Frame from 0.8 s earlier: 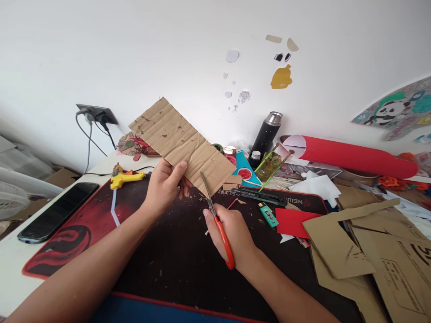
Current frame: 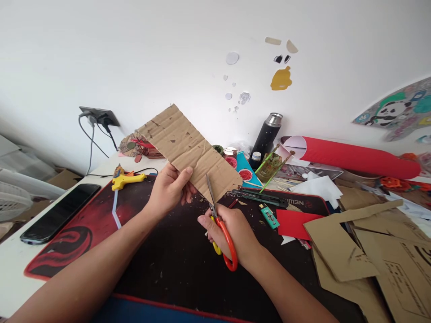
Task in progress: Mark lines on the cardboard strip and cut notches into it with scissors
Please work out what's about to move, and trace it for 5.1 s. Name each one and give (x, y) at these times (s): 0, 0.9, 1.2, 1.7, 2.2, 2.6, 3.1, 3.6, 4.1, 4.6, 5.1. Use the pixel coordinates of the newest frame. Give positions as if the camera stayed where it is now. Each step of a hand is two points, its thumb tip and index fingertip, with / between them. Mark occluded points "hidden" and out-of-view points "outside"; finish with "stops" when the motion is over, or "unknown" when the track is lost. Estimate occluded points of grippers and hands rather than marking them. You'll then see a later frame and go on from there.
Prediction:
right hand: (198, 217)/(206, 224) (207, 211)/(217, 226) (208, 211)/(215, 225) (208, 212)/(214, 226) (208, 212)/(214, 226) (209, 212)/(215, 227) (207, 212)/(214, 228) (207, 213)/(214, 228) (198, 218)/(203, 227) (203, 213)/(211, 229) (205, 213)/(211, 228)

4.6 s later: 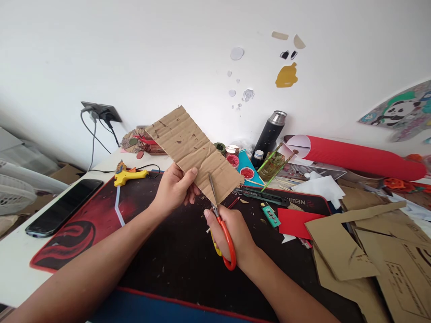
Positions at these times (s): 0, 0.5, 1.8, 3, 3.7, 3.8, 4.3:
stained brown cardboard strip: (195, 153) (195, 154) (160, 133) (220, 166) (174, 127) (179, 129) (197, 141)
scissors with orange and yellow handles: (218, 217) (217, 217) (211, 218) (240, 199) (216, 212) stops
left hand: (203, 167)/(193, 172) (203, 167)/(193, 172) (167, 146)/(162, 151) (208, 179)/(199, 184) (170, 143)/(166, 153) (175, 145)/(170, 155) (190, 157)/(181, 165)
right hand: (205, 211)/(212, 226) (207, 211)/(213, 225) (200, 217)/(204, 226) (226, 188)/(228, 197) (203, 213)/(202, 215) (200, 216)/(201, 218) (198, 218)/(200, 218)

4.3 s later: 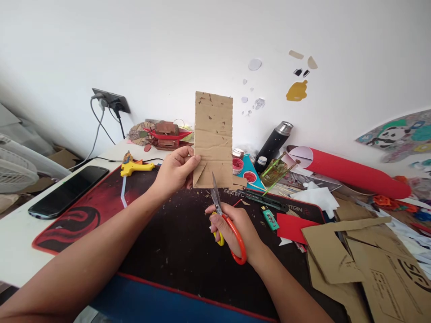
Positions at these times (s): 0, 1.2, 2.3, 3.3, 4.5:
right hand: (206, 214)/(204, 215) (206, 214)/(205, 215) (207, 211)/(210, 220) (212, 208)/(215, 224) (206, 212)/(210, 222)

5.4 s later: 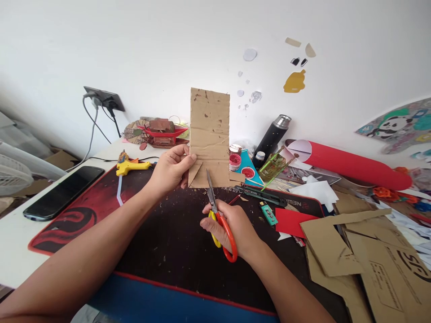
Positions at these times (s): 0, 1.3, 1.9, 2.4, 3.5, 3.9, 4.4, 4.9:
stained brown cardboard strip: (209, 138) (213, 139) (214, 139) (216, 142) (216, 144) (217, 144) (218, 144) (221, 150)
left hand: (203, 153)/(191, 160) (206, 157)/(193, 163) (205, 157)/(193, 162) (209, 161)/(195, 165) (211, 163)/(198, 168) (211, 162)/(197, 168) (210, 163)/(197, 167) (215, 169)/(200, 170)
right hand: (195, 219)/(204, 216) (208, 206)/(215, 223) (208, 207)/(214, 223) (201, 212)/(206, 217) (208, 206)/(217, 222) (210, 206)/(219, 221) (209, 207)/(219, 222) (203, 210)/(208, 219)

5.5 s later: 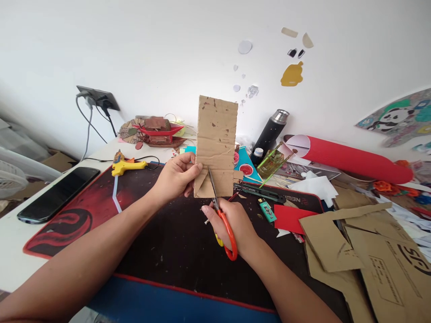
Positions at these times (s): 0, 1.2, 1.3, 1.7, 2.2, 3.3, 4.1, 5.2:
stained brown cardboard strip: (216, 147) (216, 146) (216, 146) (216, 144) (189, 126) (216, 139) (171, 131) (179, 125)
scissors with orange and yellow handles: (218, 210) (219, 209) (219, 210) (216, 209) (218, 206) (244, 189) (229, 195) (220, 202)
left hand: (211, 165)/(195, 169) (209, 165)/(195, 168) (209, 164)/(195, 168) (209, 163)/(195, 167) (187, 143)/(175, 152) (213, 174)/(210, 178) (184, 141)/(182, 147) (197, 151)/(198, 168)
right hand: (202, 207)/(209, 217) (209, 204)/(213, 217) (209, 204)/(213, 217) (205, 206)/(208, 215) (205, 204)/(206, 213) (233, 179)/(234, 194) (220, 187)/(213, 198) (205, 201)/(206, 208)

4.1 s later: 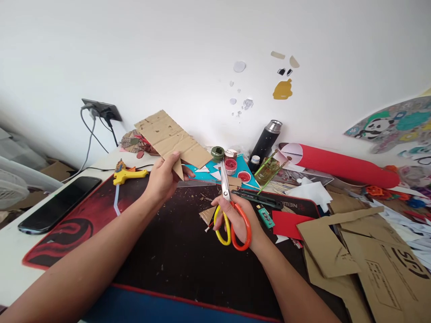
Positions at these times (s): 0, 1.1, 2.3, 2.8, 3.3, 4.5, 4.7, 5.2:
stained brown cardboard strip: (172, 142) (181, 137) stops
scissors with orange and yellow handles: (228, 201) (220, 208) stops
left hand: (185, 151)/(183, 156) (197, 160)/(198, 176) (197, 162)/(198, 177) stops
right hand: (219, 194)/(213, 205) (205, 207)/(206, 215) (206, 208)/(206, 214) (206, 207)/(207, 215) (207, 206)/(213, 220) (211, 204)/(216, 220) stops

